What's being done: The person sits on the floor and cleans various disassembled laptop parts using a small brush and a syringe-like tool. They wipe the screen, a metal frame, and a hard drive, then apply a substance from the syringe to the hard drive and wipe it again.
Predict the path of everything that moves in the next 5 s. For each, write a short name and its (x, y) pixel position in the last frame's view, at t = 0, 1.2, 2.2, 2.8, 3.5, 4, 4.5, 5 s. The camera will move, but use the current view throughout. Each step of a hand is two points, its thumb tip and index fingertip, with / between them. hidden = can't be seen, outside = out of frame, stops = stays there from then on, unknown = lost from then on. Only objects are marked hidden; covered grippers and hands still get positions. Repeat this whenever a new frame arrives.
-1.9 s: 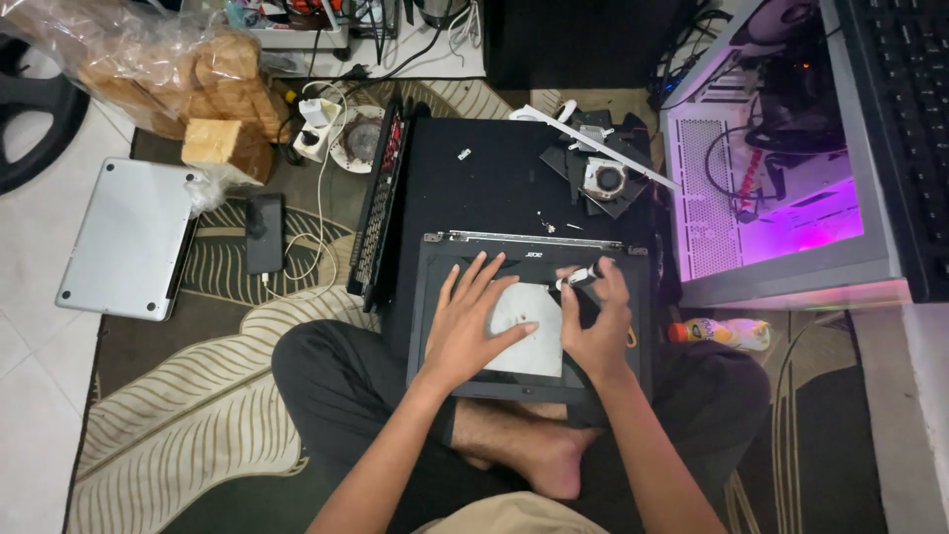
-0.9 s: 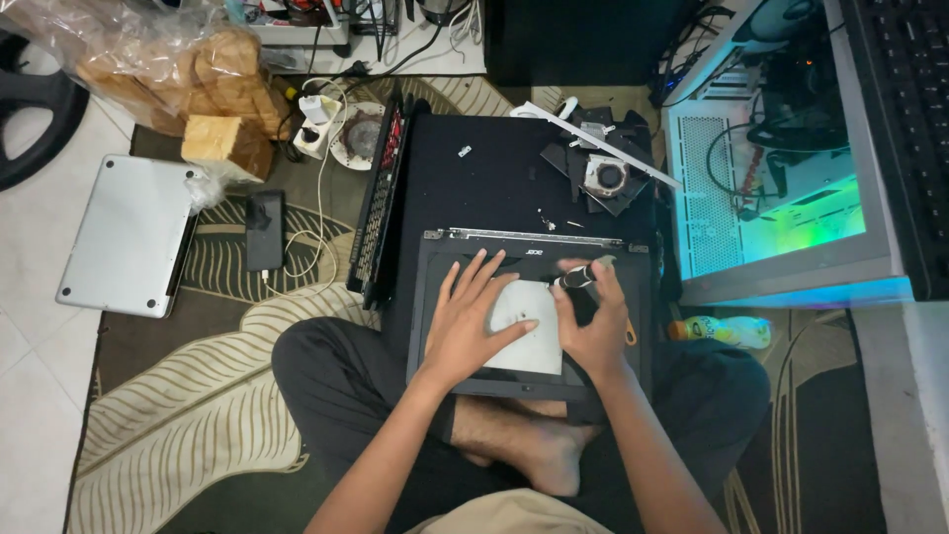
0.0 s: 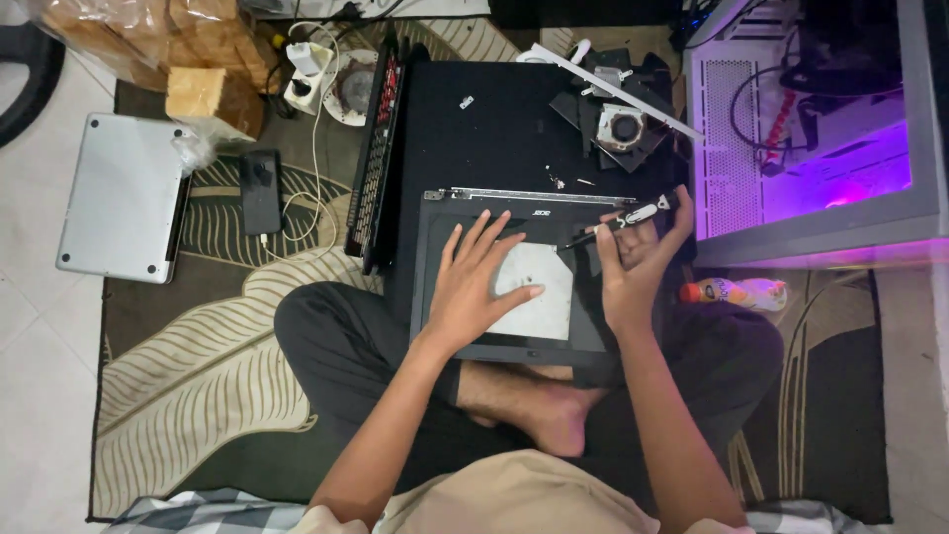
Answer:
black and white screwdriver: (623, 221) (624, 223) (622, 229) (581, 225) (538, 225) (535, 225) (520, 237) (531, 236)
left hand: (543, 288)/(524, 237) (474, 132)/(469, 127) (544, 314)/(528, 260) (540, 302)/(514, 238) (538, 303)/(507, 243) stops
right hand: (604, 229)/(689, 193) (606, 228)/(683, 189) (598, 234)/(684, 208) (561, 236)/(629, 197) (520, 239)/(562, 201) (513, 240)/(554, 200) (511, 249)/(524, 219) (513, 244)/(540, 209)

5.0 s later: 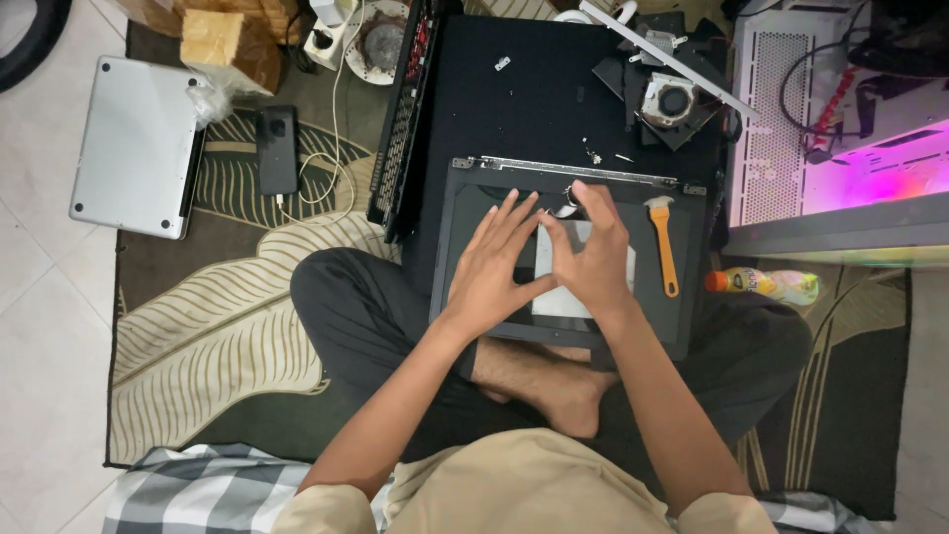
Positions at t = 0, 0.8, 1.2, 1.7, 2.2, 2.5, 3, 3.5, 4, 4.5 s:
black and white screwdriver: (568, 209) (565, 202) (564, 202) (561, 202) (563, 205) (559, 209) (562, 206) (559, 204) (561, 203) (610, 183)
left hand: (565, 277)/(543, 214) (567, 278)/(544, 216) (569, 281)/(548, 214) (566, 280)/(546, 220) (564, 281)/(546, 220) (561, 279)/(543, 223) (564, 281)/(547, 220) (563, 282)/(545, 221) (566, 279)/(545, 221) (560, 251)/(550, 220)
right hand: (547, 217)/(582, 181) (547, 215)/(583, 177) (547, 219)/(583, 176) (549, 219)/(582, 180) (549, 219)/(575, 183) (542, 222)/(567, 185) (545, 222)/(577, 181) (541, 222)/(574, 177) (544, 219)/(576, 175) (593, 188)/(660, 141)

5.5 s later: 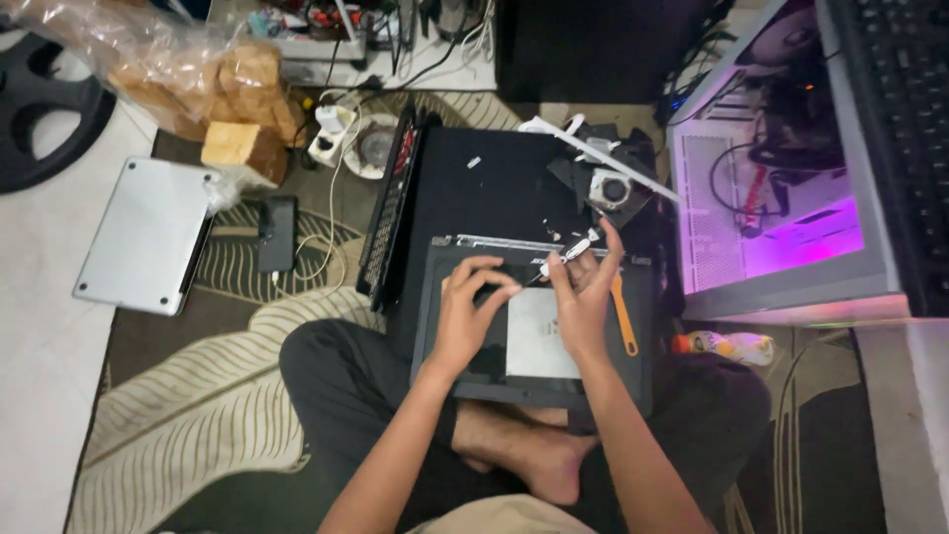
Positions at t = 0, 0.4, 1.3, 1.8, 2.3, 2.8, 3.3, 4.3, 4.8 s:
silver laptop optical drive: (549, 332) (549, 332) (549, 332) (548, 339) (515, 340) (466, 401) (507, 401) (544, 406) (528, 393)
black and white screwdriver: (569, 254) (567, 257) (580, 259) (604, 317) (609, 355) (556, 323) stops
small orange-handled brush: (623, 311) (623, 311) (623, 311) (623, 311) (623, 311) (616, 305) (647, 327) (568, 370) (534, 416)
left hand: (517, 287)/(511, 288) (497, 192)/(486, 193) (511, 290)/(510, 270) (535, 358)/(510, 290) (497, 354)/(471, 299) (421, 384)/(463, 373) (455, 368)/(504, 350) (498, 363)/(542, 343) (480, 355)/(523, 331)
right hand: (554, 258)/(606, 220) (553, 258)/(602, 220) (571, 254)/(616, 223) (598, 312)/(610, 281) (599, 358)/(626, 324) (594, 326)/(624, 299) (659, 353)/(667, 354) (579, 384)/(570, 381) (550, 398)/(534, 396)

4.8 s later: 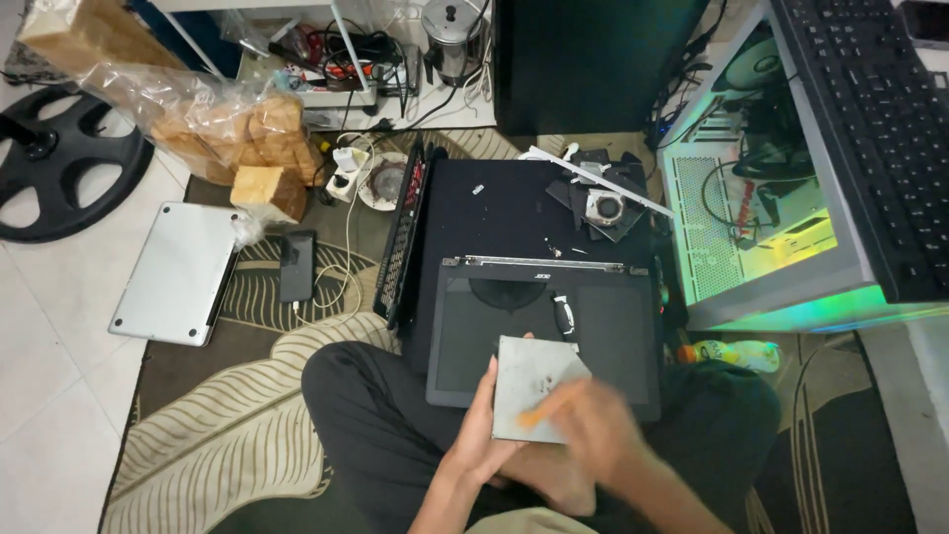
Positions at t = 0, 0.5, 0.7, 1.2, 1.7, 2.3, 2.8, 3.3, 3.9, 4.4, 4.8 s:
silver laptop optical drive: (541, 390) (554, 399) (556, 391) (525, 357) (527, 346) (516, 334) (527, 407) (531, 421) (539, 431) (530, 409) (529, 409)
small orange-handled brush: (549, 409) (590, 332) (575, 329) (629, 306) (558, 375) (561, 373) (610, 375) (602, 374) (636, 368) (656, 420) (592, 421)
left hand: (494, 358)/(534, 335) (511, 367)/(548, 369) (509, 360)/(555, 362) (465, 326)/(511, 317) (461, 311)/(515, 301) (459, 319)/(508, 304) (472, 378)/(521, 363) (474, 386)/(520, 379) (493, 396)/(512, 394) (491, 379)/(514, 369) (513, 396)/(509, 366)
right hand: (563, 398)/(548, 398) (605, 331)/(606, 331) (607, 319)/(609, 320) (658, 300)/(655, 305) (577, 373)/(578, 378) (589, 367)/(589, 370) (625, 333)/(613, 332) (562, 374)/(565, 390) (620, 355)/(614, 385) (678, 368)/(658, 357) (553, 417)/(559, 420)

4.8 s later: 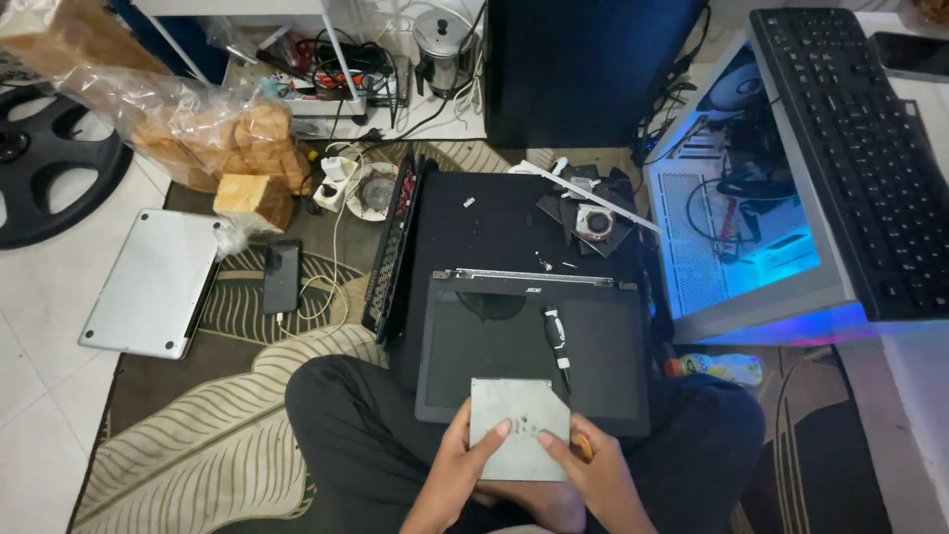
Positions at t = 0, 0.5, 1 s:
left hand: (504, 417)/(499, 385) (506, 409)/(510, 389) (463, 396)/(501, 383)

